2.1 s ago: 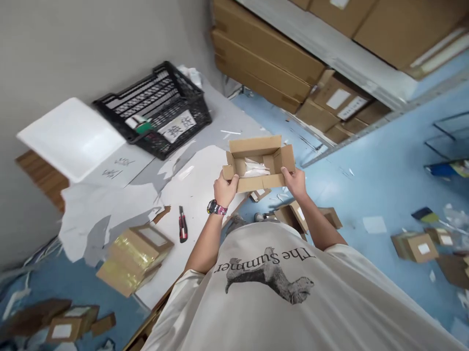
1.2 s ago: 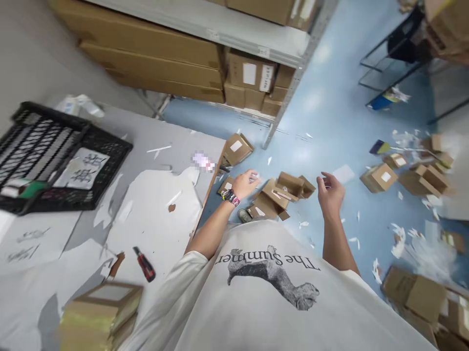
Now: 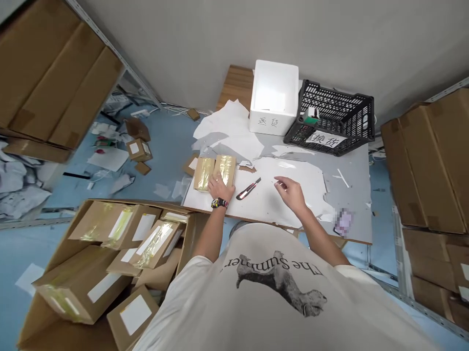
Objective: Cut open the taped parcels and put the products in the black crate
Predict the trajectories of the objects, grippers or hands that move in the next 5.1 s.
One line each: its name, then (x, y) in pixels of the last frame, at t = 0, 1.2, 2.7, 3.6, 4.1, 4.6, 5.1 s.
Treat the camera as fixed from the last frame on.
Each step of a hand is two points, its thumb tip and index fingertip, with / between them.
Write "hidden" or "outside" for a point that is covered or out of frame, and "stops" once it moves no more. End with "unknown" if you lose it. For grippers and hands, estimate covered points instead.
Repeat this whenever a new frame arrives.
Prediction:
small yellow-taped parcel: (224, 172) (299, 191) (298, 202) (295, 193) (292, 192) (293, 199) (295, 196)
red and black utility knife: (248, 189) (251, 186) (316, 194) (320, 197) (302, 194) (319, 192) (321, 201)
left hand: (233, 187)/(218, 172) (252, 192)/(248, 183) (280, 200)/(281, 202) (281, 202)/(283, 180) (284, 202)/(278, 179) (283, 211)/(280, 188) (278, 195)/(277, 185)
right hand: (277, 184)/(273, 180) (313, 197)/(309, 193) (310, 188)/(309, 187) (316, 203)/(313, 197) (297, 198)/(294, 193) (312, 189)/(311, 193) (312, 201)/(313, 199)

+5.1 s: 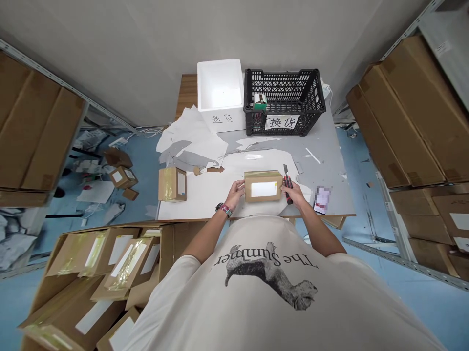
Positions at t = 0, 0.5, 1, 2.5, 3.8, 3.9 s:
red and black utility knife: (287, 184) (288, 189) (289, 195) (261, 182) (275, 182) (275, 185)
left hand: (245, 188)/(245, 179) (245, 187)/(247, 176) (254, 185)/(250, 182) (250, 198)/(241, 176) stops
right hand: (279, 187)/(282, 184) (281, 183)/(282, 189) (279, 193)/(282, 194) (269, 186)/(261, 178) (280, 186)/(268, 181) (283, 188)/(271, 183)

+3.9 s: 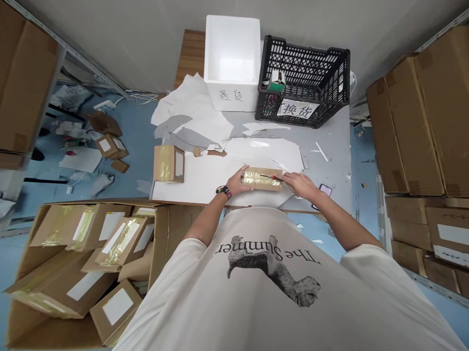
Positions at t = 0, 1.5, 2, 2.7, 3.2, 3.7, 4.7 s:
red and black utility knife: (279, 178) (280, 179) (296, 182) (301, 184) (297, 188) (300, 189) (291, 189)
left hand: (253, 191)/(249, 167) (253, 190)/(249, 166) (253, 189)/(248, 166) (251, 189)/(247, 166) (247, 186)/(246, 163) (267, 179)/(271, 167) (265, 177)/(268, 166)
right hand: (288, 183)/(275, 175) (284, 183)/(272, 179) (306, 187)/(290, 181) (311, 193)/(296, 182) (306, 198)/(294, 184) (303, 198)/(301, 186) (291, 189)/(288, 180)

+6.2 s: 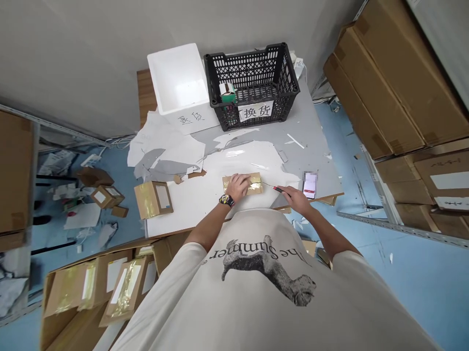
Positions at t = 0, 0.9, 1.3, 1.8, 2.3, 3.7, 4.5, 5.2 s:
red and black utility knife: (279, 189) (260, 167) (261, 170) (275, 187) (275, 188) (208, 192) (211, 198) (203, 202)
left hand: (248, 184)/(252, 184) (255, 193)/(255, 183) (257, 193)/(254, 182) (256, 195)/(257, 185) (256, 195)/(257, 186) (211, 191)/(210, 190) (216, 200)/(219, 195) (205, 198)/(210, 195)
right hand: (284, 192)/(277, 187) (258, 179)/(257, 171) (257, 175)/(259, 174) (277, 189)/(278, 193) (275, 189)/(280, 194) (236, 195)/(235, 184) (238, 196)/(236, 186) (237, 186)/(236, 181)

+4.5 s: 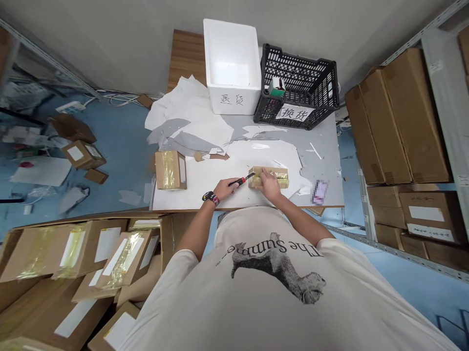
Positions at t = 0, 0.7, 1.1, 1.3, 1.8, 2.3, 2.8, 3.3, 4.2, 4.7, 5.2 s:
red and black utility knife: (237, 182) (227, 184) (228, 182) (232, 184) (237, 186) (238, 180) (238, 176) (236, 173) (221, 181) stops
left hand: (240, 186)/(241, 181) (230, 181)/(231, 179) (229, 186)/(229, 179) (236, 190)/(236, 181) (239, 192)/(240, 185) (236, 183)/(242, 178) (234, 180)/(241, 174) (233, 175)/(240, 169) (232, 178)/(232, 170) (252, 173)/(251, 168) (249, 180)/(248, 171)
right hand: (257, 187)/(257, 177) (262, 176)/(260, 172) (261, 177)/(259, 166) (261, 177)/(260, 164) (262, 175)/(260, 166) (262, 175)/(259, 166) (262, 174)/(260, 166) (263, 172)/(260, 165) (284, 172)/(286, 168) (282, 177)/(281, 169) (274, 183)/(275, 173)

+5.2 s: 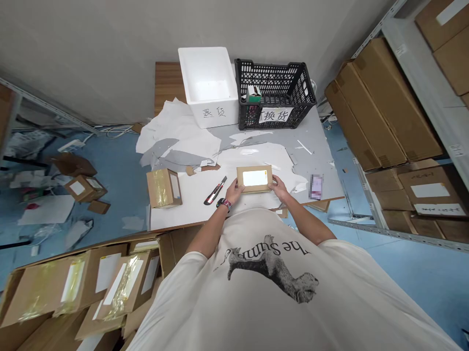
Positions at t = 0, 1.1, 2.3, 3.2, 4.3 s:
red and black utility knife: (215, 191) (224, 174) (251, 181) (285, 182) (295, 184)
left hand: (244, 186)/(241, 177) (235, 180)/(232, 178) (241, 191)/(239, 173) (241, 190)/(239, 175) (255, 185)/(259, 172)
right hand: (268, 184)/(268, 175) (263, 172)/(265, 165) (257, 183)/(252, 183) (292, 187)/(285, 184) (296, 188)/(291, 183)

